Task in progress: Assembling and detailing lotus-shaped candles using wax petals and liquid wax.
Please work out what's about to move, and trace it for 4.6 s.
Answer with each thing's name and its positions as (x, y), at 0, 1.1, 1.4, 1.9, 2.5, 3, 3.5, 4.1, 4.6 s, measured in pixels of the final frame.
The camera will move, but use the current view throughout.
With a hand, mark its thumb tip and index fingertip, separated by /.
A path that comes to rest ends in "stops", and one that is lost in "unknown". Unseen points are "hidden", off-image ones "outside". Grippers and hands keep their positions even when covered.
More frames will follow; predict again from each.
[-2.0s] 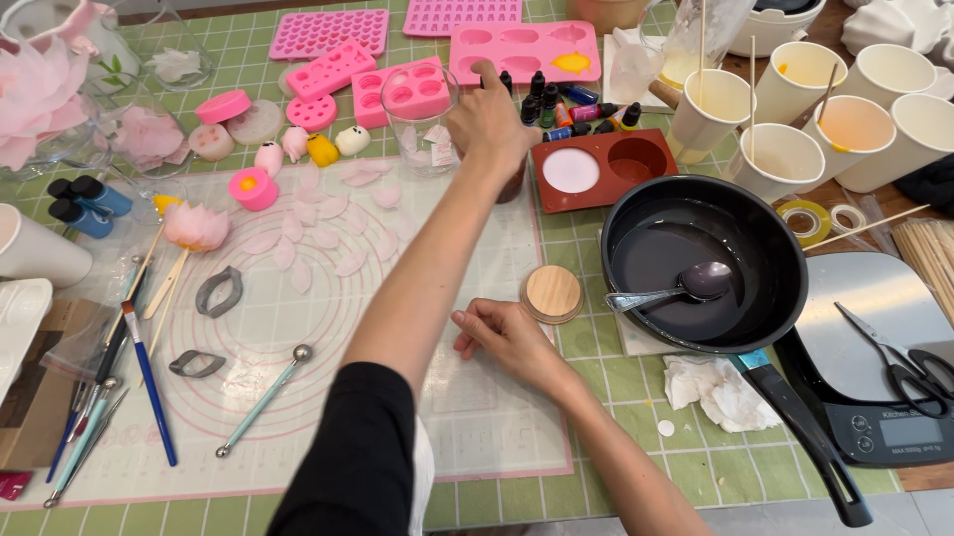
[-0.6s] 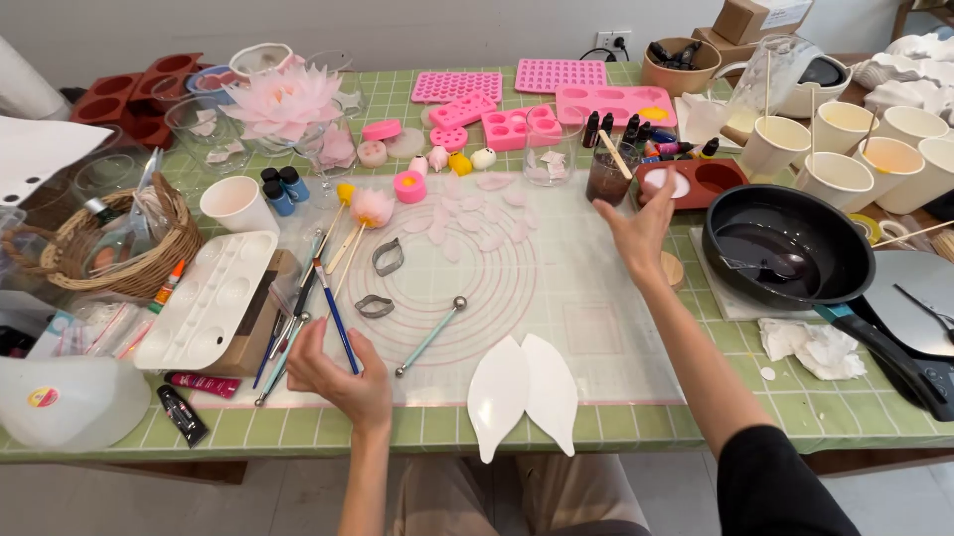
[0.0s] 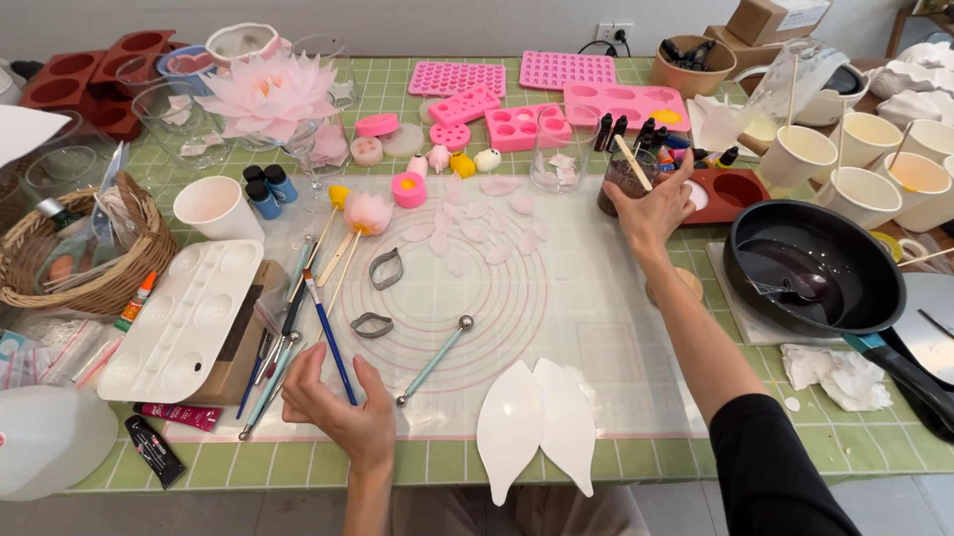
left hand: (361, 359)/(320, 345) (359, 361)/(319, 342) (358, 360)/(319, 343) (353, 360)/(318, 343) (360, 366)/(353, 361) (363, 362)/(355, 362) (365, 363)/(355, 363) (441, 363)/(424, 354) (386, 383)/(378, 377)
right hand: (606, 185)/(692, 150) (612, 190)/(703, 130) (623, 190)/(707, 120) (604, 245)/(622, 217) (567, 353)/(574, 348) (570, 349)/(574, 345) (568, 347)/(572, 343) (541, 390)/(551, 352) (546, 401)/(546, 358)

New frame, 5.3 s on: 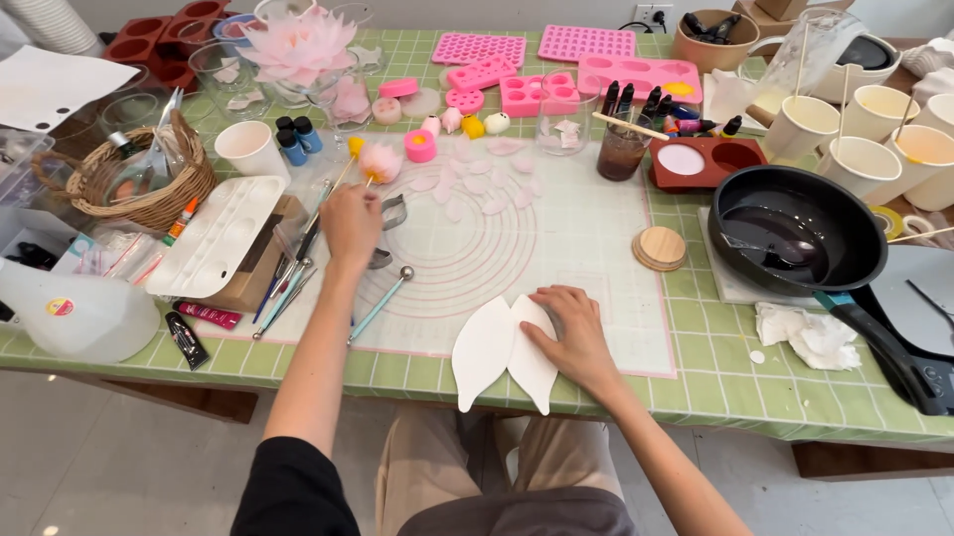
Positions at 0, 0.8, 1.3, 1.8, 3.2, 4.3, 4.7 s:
small pink lotus bud on a stick: (379, 162) (383, 138) (361, 65) (513, 240) (566, 325) (574, 305) (569, 309)
left hand: (371, 201)/(371, 200) (362, 175)/(360, 177) (358, 120)/(360, 121) (476, 267)/(486, 265) (520, 323)/(524, 302) (568, 359)/(527, 271) (577, 380)/(547, 261)
right hand: (527, 328)/(534, 298) (525, 325)/(532, 298) (533, 319)/(538, 294) (493, 322)/(544, 203) (519, 357)/(543, 289) (540, 351)/(568, 255) (551, 369)/(564, 259)

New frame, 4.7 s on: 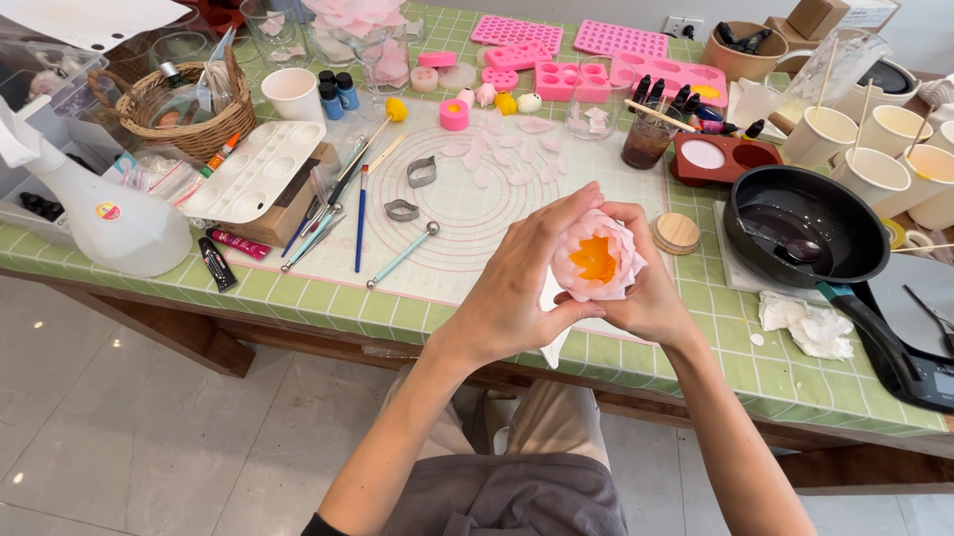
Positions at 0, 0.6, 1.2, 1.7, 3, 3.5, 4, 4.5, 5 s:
small pink lotus bud on a stick: (596, 258) (596, 252) (606, 257) (604, 260) (637, 172) (593, 149) (596, 165) (568, 130) (560, 282)
large pink lotus candle on a glass stand: (355, 10) (355, 10) (355, 10) (355, 10) (355, 10) (355, 10) outside outside (317, 249)
left hand: (599, 320)/(591, 193) (594, 328)/(588, 206) (598, 332)/(587, 261) (590, 259)/(610, 214) (442, 158)/(439, 143) (372, 94)/(344, 75) (386, 68)/(355, 55) outside (353, 272)/(339, 241)
right hand: (574, 312)/(596, 213) (565, 294)/(590, 209) (592, 294)/(591, 210) (589, 296)/(584, 227) (588, 213)/(624, 147) (554, 180)/(578, 123) (557, 196)/(590, 134) (528, 167)/(549, 115) (524, 346)/(533, 238)

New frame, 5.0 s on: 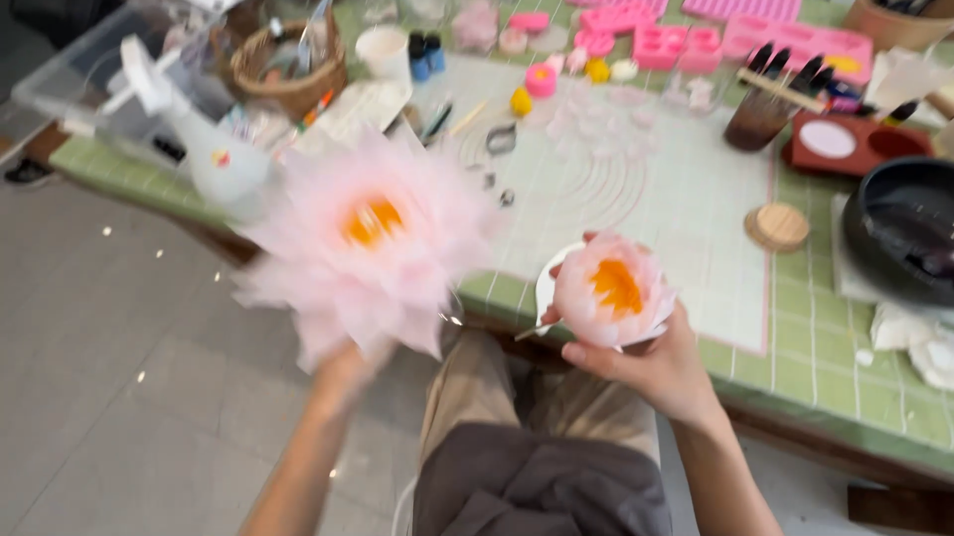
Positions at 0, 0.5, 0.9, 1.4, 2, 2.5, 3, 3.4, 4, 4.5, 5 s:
small pink lotus bud on a stick: (613, 290) (599, 388) (585, 394) (598, 386) (598, 380) (600, 378) (601, 376) (603, 376) (613, 368) (609, 365) (613, 361)
large pink lotus candle on a glass stand: (373, 238) (462, 381) (464, 385) (465, 388) (458, 392) (460, 398) (464, 393) (469, 390) (464, 391) (463, 381) hidden
left hand: (408, 252)/(396, 221) (463, 398)/(443, 362) (471, 400)/(456, 364) (468, 400)/(451, 362) (463, 393)/(451, 356) (465, 392)/(452, 354) (467, 390)/(459, 366) (468, 405)/(446, 360) (466, 399)/(453, 357) (471, 400)/(453, 353) unknown
right hand: (568, 352)/(588, 241) (565, 432)/(587, 355) (558, 429)/(577, 360) (569, 424)/(590, 349) (571, 419)/(588, 346) (573, 416)/(591, 342) (573, 416)/(592, 340) (574, 416)/(594, 338) (582, 408)/(604, 330) stops

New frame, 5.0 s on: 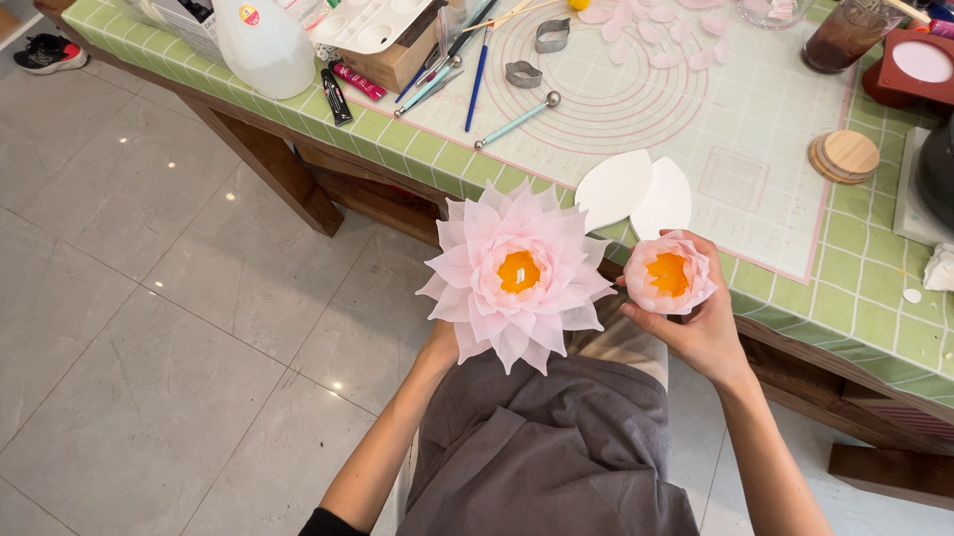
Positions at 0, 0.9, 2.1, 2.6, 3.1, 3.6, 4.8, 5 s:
large pink lotus candle on a glass stand: hidden hidden hidden (517, 283) (515, 283) (523, 286) (506, 251) (505, 241)

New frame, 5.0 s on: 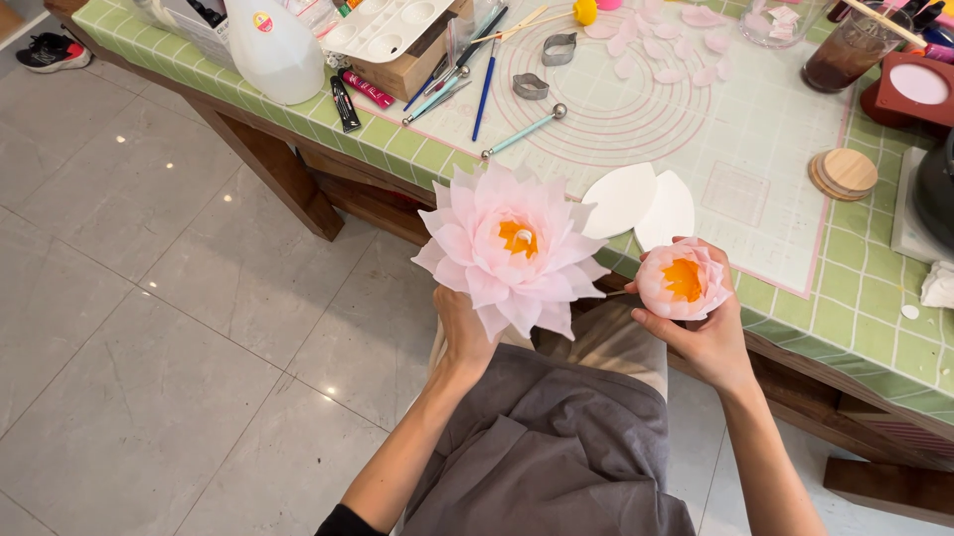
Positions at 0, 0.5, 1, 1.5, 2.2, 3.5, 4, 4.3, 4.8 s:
small pink lotus bud on a stick: (683, 280) (679, 278) (677, 278) (668, 280) (645, 303) (650, 297) (650, 292) (645, 290) (642, 285)
large pink lotus candle on a glass stand: (513, 247) (522, 238) (507, 220) (476, 260) (492, 293) (504, 278) (503, 279) (499, 276) (495, 271)
left hand: (513, 284)/(500, 263) (528, 275)/(503, 251) (530, 270)/(495, 232) (457, 279)/(457, 242) (467, 295)/(472, 257) (473, 303)/(479, 267) (469, 304)/(477, 272) (473, 304)/(481, 269) (467, 320)/(473, 284)
right hand: (638, 315)/(677, 244) (634, 313)/(672, 240) (634, 313)/(668, 237) (625, 319)/(661, 245) (604, 333)/(640, 261) (604, 325)/(637, 263) (605, 320)/(639, 261) (600, 317)/(635, 257) (600, 314)/(632, 253)

